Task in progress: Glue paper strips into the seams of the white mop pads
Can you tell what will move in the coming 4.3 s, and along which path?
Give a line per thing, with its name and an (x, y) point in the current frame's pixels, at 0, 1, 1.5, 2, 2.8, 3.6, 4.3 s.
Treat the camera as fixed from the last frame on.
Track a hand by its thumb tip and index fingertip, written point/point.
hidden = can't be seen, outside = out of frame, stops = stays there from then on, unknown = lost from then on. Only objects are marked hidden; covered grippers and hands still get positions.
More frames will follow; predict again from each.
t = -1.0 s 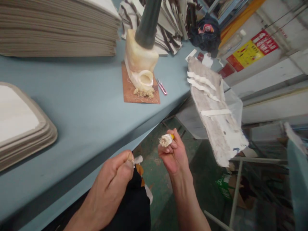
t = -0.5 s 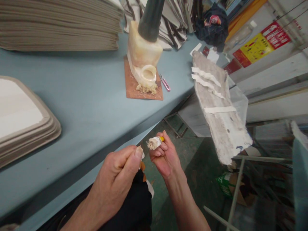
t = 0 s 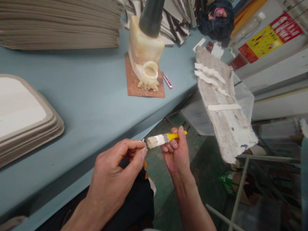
yellow-handled glue brush: (167, 138) (166, 139) (168, 142) (173, 140) (180, 135) (215, 148) (241, 140)
left hand: (142, 150)/(146, 150) (145, 150)/(145, 151) (143, 152)/(141, 158) (144, 150)/(140, 159) (140, 139)/(128, 161) (177, 153)/(168, 138) (161, 138)/(152, 135)
right hand: (182, 121)/(173, 132) (182, 125)/(172, 135) (188, 129)/(174, 139) unknown

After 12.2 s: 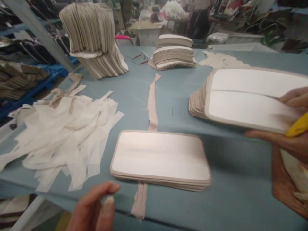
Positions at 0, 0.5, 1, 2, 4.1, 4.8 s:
yellow-handled glue brush: (261, 95) (174, 144) (161, 144) (133, 151) (216, 159) (137, 144)
white mop pad with center seam: (220, 109) (158, 152) (157, 153) (155, 151) stops

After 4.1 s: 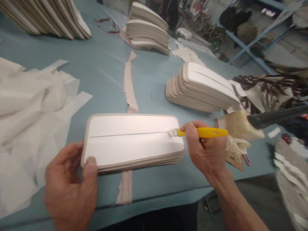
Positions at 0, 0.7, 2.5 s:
yellow-handled glue brush: (196, 133) (120, 128) (138, 152)
right hand: (188, 124)/(181, 134) (113, 119)/(110, 134) (169, 146)/(146, 144)

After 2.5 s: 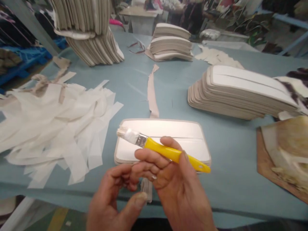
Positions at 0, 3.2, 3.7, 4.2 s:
yellow-handled glue brush: (161, 150) hidden hidden (150, 169)
white paper strip: hidden (97, 107) (71, 109) (58, 134)
left hand: (139, 190)/(129, 176) (108, 97)/(105, 101) (66, 75)/(68, 83) (32, 98)/(46, 103)

